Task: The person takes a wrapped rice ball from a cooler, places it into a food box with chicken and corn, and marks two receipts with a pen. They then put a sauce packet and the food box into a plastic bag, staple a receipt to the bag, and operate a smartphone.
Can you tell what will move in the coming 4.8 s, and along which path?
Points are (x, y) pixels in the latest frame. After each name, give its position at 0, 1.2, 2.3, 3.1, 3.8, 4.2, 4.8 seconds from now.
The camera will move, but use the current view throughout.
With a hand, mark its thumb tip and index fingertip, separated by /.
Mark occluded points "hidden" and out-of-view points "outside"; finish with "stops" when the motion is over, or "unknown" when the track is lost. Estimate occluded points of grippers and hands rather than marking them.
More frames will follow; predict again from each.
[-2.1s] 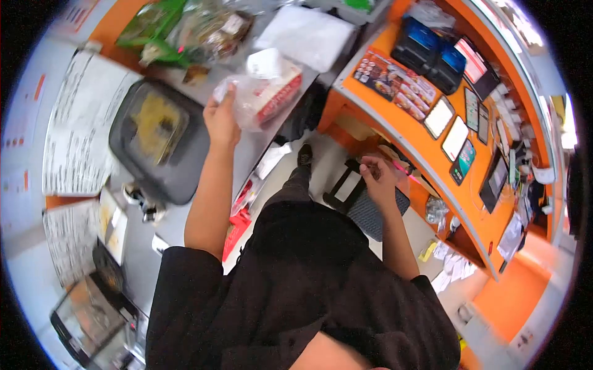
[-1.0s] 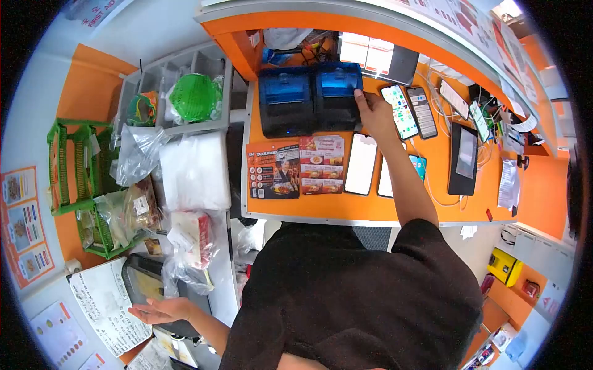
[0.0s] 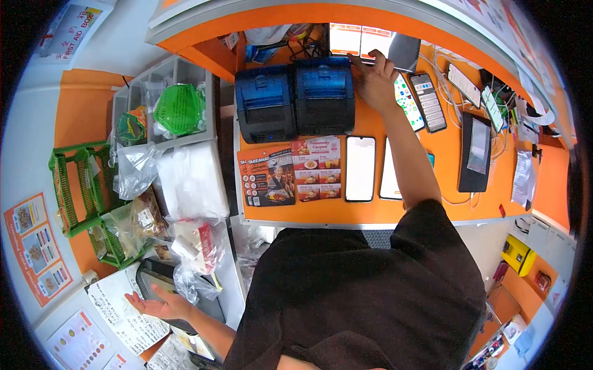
red and white food box in a clear plastic bag: (196, 248) (196, 248) (196, 248) (215, 250) (213, 250) (214, 246) (217, 253)
white paper receipt: (183, 248) (183, 248) (183, 248) (213, 252) (222, 241) (212, 250) (183, 249)
left hand: (151, 286)/(131, 295) (155, 279)/(136, 287) (176, 309)/(162, 318) (238, 287)/(234, 280) (206, 276)/(200, 270) (218, 272)/(208, 265) (196, 269)/(197, 264)
right hand: (357, 75)/(352, 58) (357, 77)/(349, 58) (376, 69)/(385, 60) (215, 225)/(202, 230) (219, 224)/(210, 226) (215, 227)/(202, 235) (185, 244)/(187, 238)

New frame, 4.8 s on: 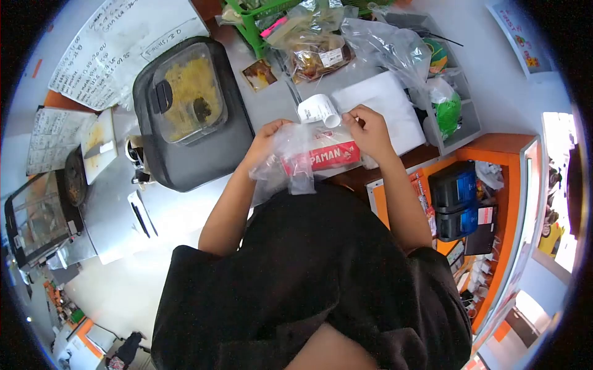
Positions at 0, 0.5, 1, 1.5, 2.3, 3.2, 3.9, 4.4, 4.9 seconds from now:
red and white food box in a clear plastic bag: (315, 151) (312, 142) (328, 138) (307, 140) (304, 140) (305, 139) (308, 150) (303, 149) (317, 135)
white paper receipt: (319, 110) (320, 130) (327, 131) (309, 135) (303, 133) hidden (340, 80) (365, 65) (365, 65)
left hand: (292, 132)/(296, 130) (286, 137)/(288, 127) (313, 125)/(319, 112) (301, 128)/(306, 117) (303, 148)/(301, 134) (302, 156)/(300, 146) (296, 167)/(293, 153) (302, 168)/(299, 159) (304, 157)/(299, 153)
right hand: (345, 119)/(347, 119) (348, 126)/(345, 116) (333, 123)/(324, 113) (317, 132)/(309, 123) (312, 146)/(308, 126) (320, 146)/(321, 137) (346, 87)/(352, 75) (315, 162)/(308, 152) (315, 155)/(314, 153)

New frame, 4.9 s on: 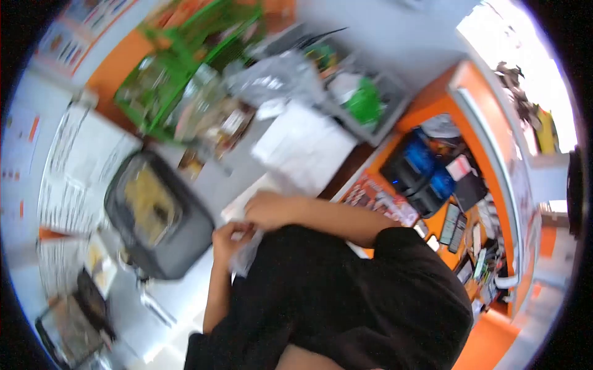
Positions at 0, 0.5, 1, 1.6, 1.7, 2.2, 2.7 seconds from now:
red and white food box in a clear plastic bag: (253, 209) (253, 212) (256, 209) (257, 211) (262, 212) (250, 221) (257, 219)
left hand: (249, 237)/(243, 235) (239, 220)/(236, 212) (243, 221)/(236, 205) (246, 223)/(241, 207) (248, 225)/(247, 209) (249, 236)/(248, 221) (253, 229)/(251, 219)
right hand: (257, 229)/(256, 227) (259, 233)/(259, 228) (253, 229)/(257, 224) (257, 232)/(256, 222) (261, 234)/(259, 224) (257, 241)/(256, 232) (268, 235)/(267, 229)

